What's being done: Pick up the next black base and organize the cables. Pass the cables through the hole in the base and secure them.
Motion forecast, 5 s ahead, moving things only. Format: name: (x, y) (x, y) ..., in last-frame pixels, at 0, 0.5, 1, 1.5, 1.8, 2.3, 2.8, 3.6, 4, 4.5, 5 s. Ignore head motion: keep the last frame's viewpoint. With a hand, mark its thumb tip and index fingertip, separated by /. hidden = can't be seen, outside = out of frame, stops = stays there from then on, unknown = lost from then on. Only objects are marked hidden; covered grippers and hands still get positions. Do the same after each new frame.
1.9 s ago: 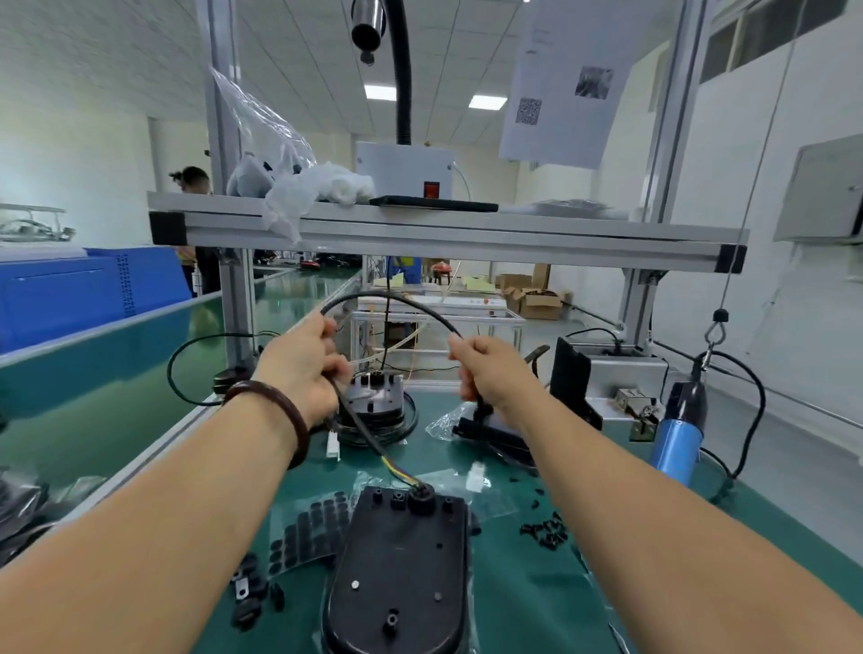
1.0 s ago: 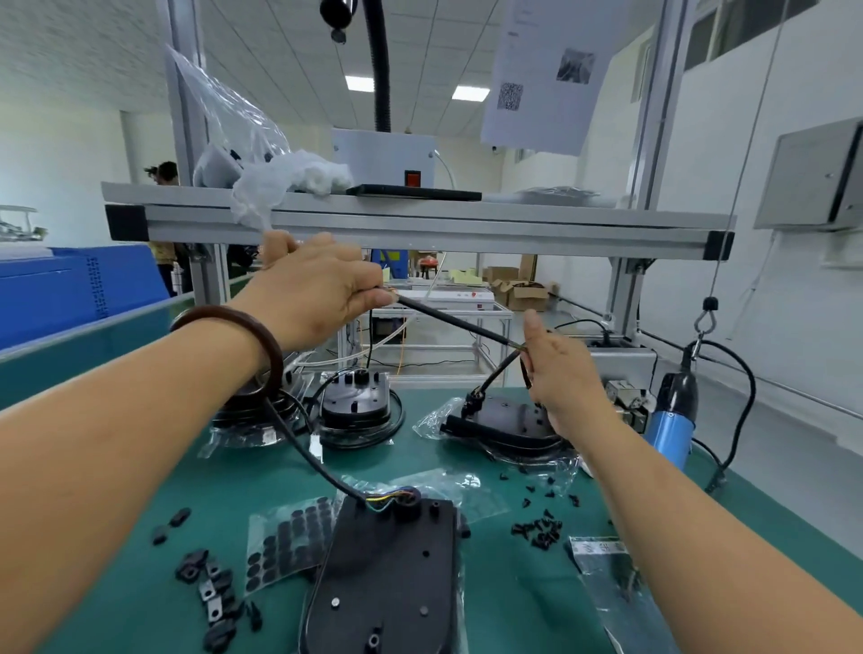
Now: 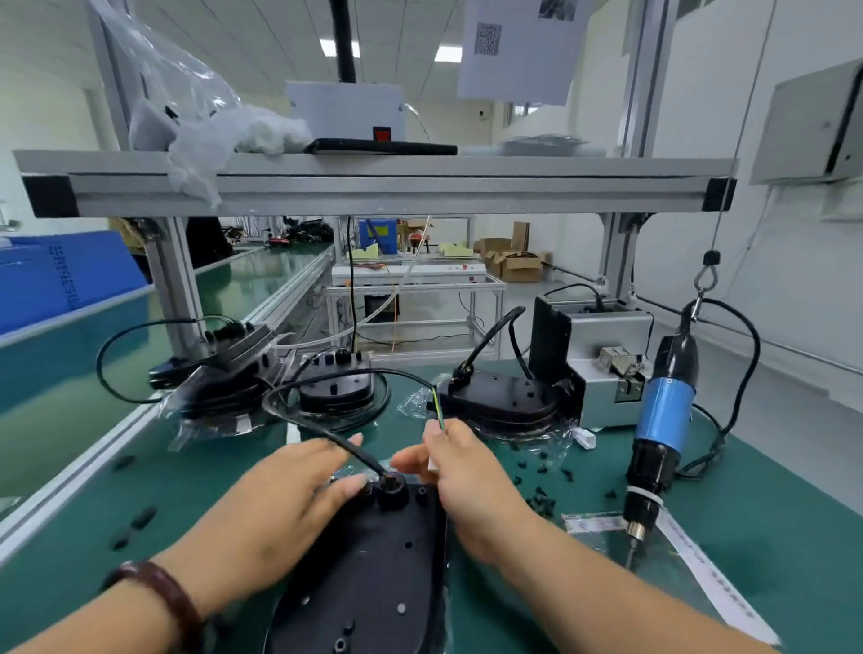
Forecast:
black oval plastic base: (367, 573) (367, 573) (367, 573) (367, 573) (367, 573) (374, 575) (371, 571) (389, 603) stops
black cable with white connector: (290, 387) (284, 378) (264, 390) (281, 431) (271, 438) (277, 471) (270, 454) (286, 449) (350, 489) stops
small black cable clamp: hidden hidden hidden hidden hidden hidden hidden hidden (380, 443) (365, 438) (361, 438)
left hand: (370, 472)/(374, 449) (397, 468)/(381, 488) (397, 486)/(396, 489) (325, 459)/(308, 491) (365, 490)/(383, 477) (333, 482)/(347, 485) (344, 490)/(364, 501) (367, 493)/(378, 485) (381, 468)/(393, 424) (366, 447)/(370, 434) (356, 447)/(371, 426)
right hand: (427, 420)/(414, 443) (416, 427)/(407, 459) (419, 433)/(414, 461) (431, 423)/(426, 449) (437, 444)/(440, 441) (419, 527)/(390, 497) (358, 502)/(332, 466) (450, 494)/(452, 493) (380, 437)/(378, 439) (373, 444)/(362, 439) (367, 430)/(359, 438)

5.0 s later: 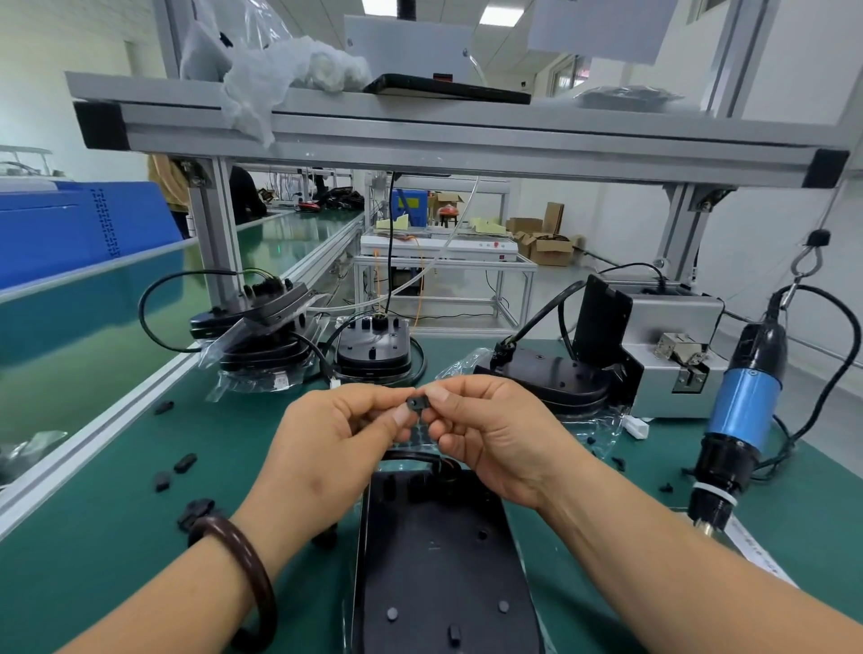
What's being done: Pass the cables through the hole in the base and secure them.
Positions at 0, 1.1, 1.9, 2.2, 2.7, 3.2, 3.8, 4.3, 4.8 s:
black cable with white connector: (402, 456) (371, 455) (398, 414) (358, 417) (336, 420) (332, 421) (309, 424) (296, 433) (297, 434)
small black cable clamp: (417, 403) (414, 459) (419, 465) (411, 464) (422, 472) (423, 473) (422, 475) (423, 470) hidden
left hand: (407, 413)/(427, 392) (411, 461)/(409, 463) (409, 457)/(412, 447) (399, 464)/(415, 459) (432, 488)/(429, 462) (432, 491)/(428, 467) (424, 496)/(425, 458) (427, 483)/(427, 457) (424, 468)/(428, 459)
right hand: (424, 396)/(416, 403) (403, 447)/(422, 455) (412, 459)/(419, 459) (411, 456)/(417, 463) (416, 445)/(421, 458) (564, 412)/(547, 421) (524, 392)/(518, 406) (421, 453)/(423, 461) (425, 455)/(425, 464)

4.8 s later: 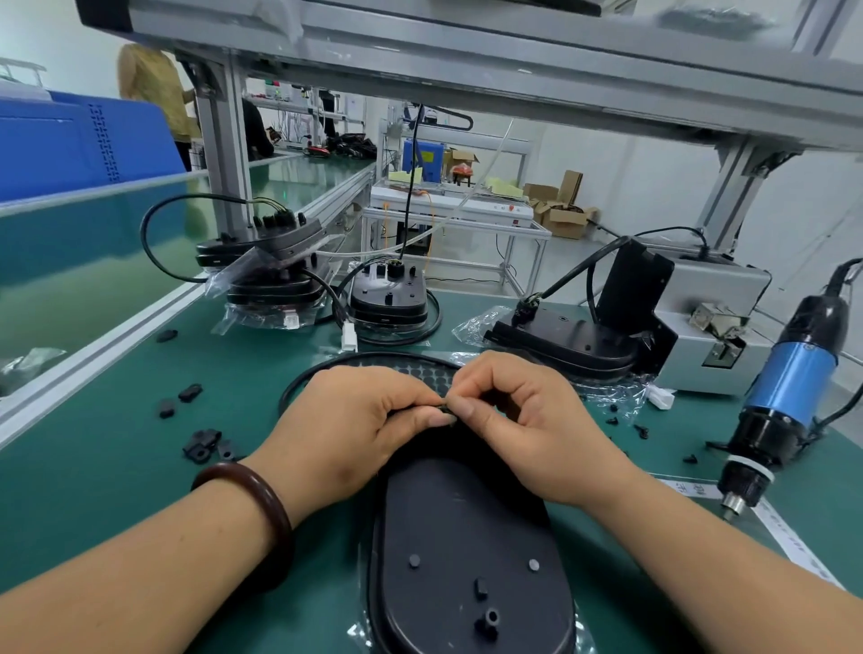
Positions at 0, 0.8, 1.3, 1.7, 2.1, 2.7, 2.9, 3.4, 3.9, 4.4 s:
black cable with white connector: (317, 367) (319, 370) (298, 381) (414, 365) (259, 377) (261, 393) (280, 382) (295, 379) (312, 377) (427, 372)
left hand: (453, 414)/(452, 407) (436, 405)/(440, 409) (437, 407)/(435, 408) (436, 412)/(436, 412) (438, 402)/(434, 402) (421, 414)/(443, 401) (458, 437)/(458, 407) (458, 440)/(451, 417) (464, 434)/(449, 414) (469, 439)/(460, 410)
right hand: (451, 402)/(451, 412) (445, 399)/(441, 407) (445, 399)/(444, 409) (442, 416)/(442, 421) (454, 421)/(454, 426) (453, 425)/(462, 437) (465, 436)/(464, 444) (475, 432)/(460, 437) (557, 297)/(555, 322) (736, 345)/(753, 383)

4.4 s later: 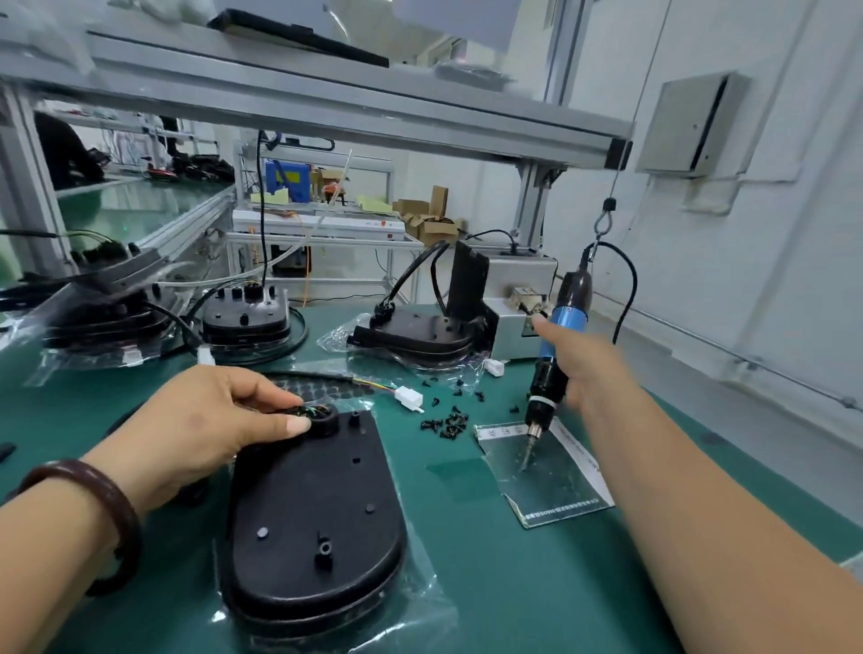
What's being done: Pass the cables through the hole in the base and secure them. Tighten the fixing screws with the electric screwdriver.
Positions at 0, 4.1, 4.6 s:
black cable with white connector: (270, 375) (125, 406) (124, 410)
blue and black electric screwdriver: (562, 337) (264, 244) (265, 256)
right hand: (528, 315)/(550, 342) (275, 246)/(272, 248) (273, 243)/(274, 247)

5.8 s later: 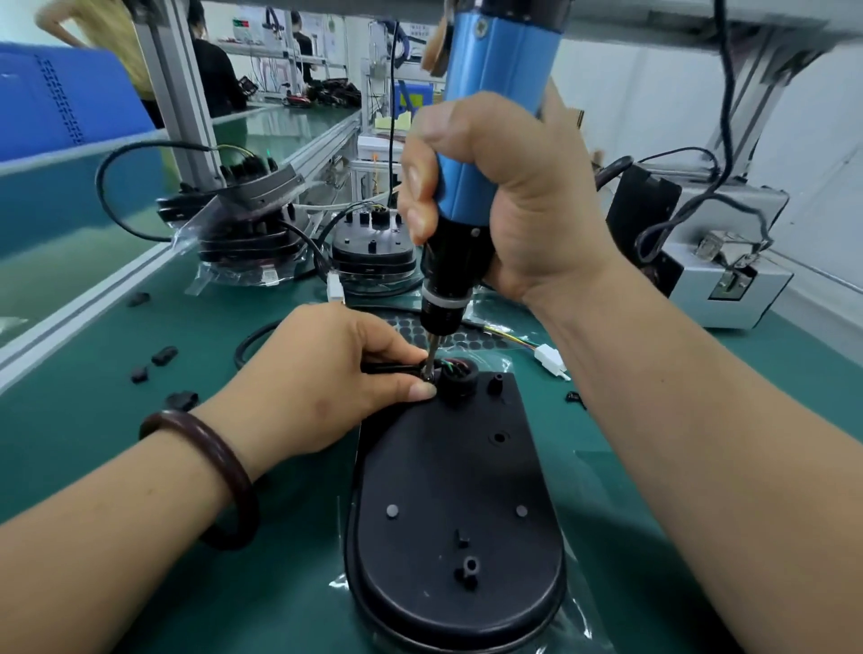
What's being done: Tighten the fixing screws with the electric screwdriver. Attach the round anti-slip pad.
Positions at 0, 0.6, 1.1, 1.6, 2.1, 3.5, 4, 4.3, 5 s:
black cable with white connector: (259, 332) (294, 316) (311, 312) (270, 331) stops
blue and black electric screwdriver: (485, 121) (703, 140) (775, 261) (766, 291) (817, 303) stops
clear sheet of round black pads: (418, 332) (418, 332) (418, 332) (418, 332) (418, 332) (440, 298) (446, 326) (441, 323) (436, 317)
left hand: (435, 392)/(429, 365) (453, 394)/(450, 368) (458, 398)/(458, 367) (411, 319)/(430, 311) (377, 293)/(379, 270) (450, 327)/(437, 303) (437, 314)/(428, 321) stops
right hand: (398, 149)/(417, 106) (657, 90)/(646, 127) (711, 219)/(704, 253) (728, 228)/(701, 264) (800, 173)/(843, 145) (449, 322)/(445, 287) (442, 304)/(428, 295) (443, 306)/(432, 304) (439, 303)/(430, 302)

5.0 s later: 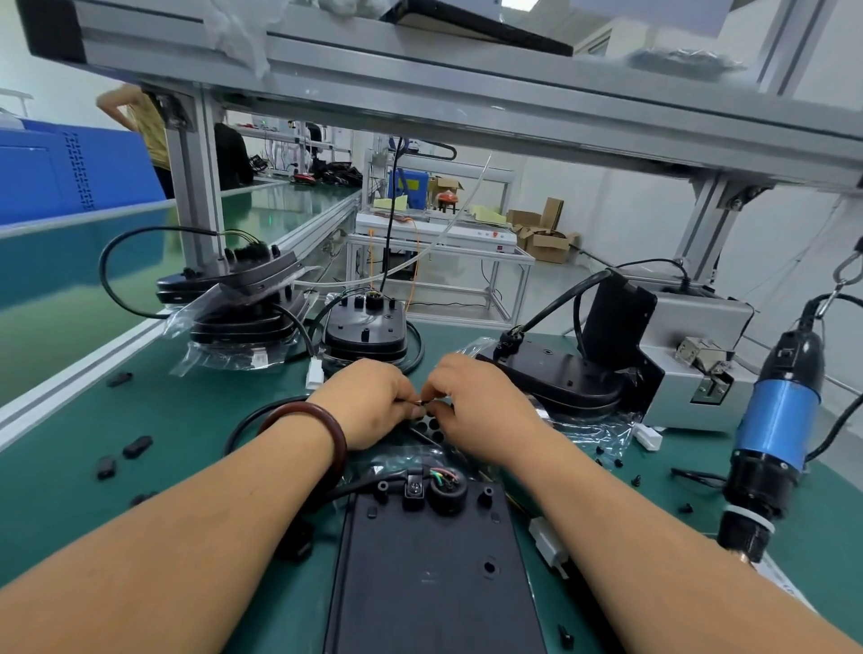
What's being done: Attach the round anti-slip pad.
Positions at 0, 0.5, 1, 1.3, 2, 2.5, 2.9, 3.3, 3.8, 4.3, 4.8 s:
clear sheet of round black pads: (427, 426) (429, 425) (319, 467) stops
round black anti-slip pad: hidden hidden (448, 359) (503, 284) (348, 463) (326, 415) (384, 355) (434, 397) (504, 544) (490, 550) (494, 552)
left hand: (424, 404)/(413, 411) (424, 401)/(418, 406) (386, 335)/(403, 316) (320, 279)/(325, 261) (250, 239)/(241, 231) (219, 250)/(228, 212) (338, 210)/(358, 213) (407, 343)/(424, 351) (466, 517)/(490, 509) (447, 525)/(457, 522) (428, 517)/(444, 526)
right hand: (429, 397)/(420, 394) (429, 394)/(426, 398) (449, 358)/(452, 365) (500, 289)/(503, 290) (350, 438)/(352, 439) (354, 412)/(362, 413) (394, 367)/(395, 365) (441, 400)/(443, 398) (505, 548)/(509, 548) (488, 544)/(491, 542) (490, 545)/(529, 548)

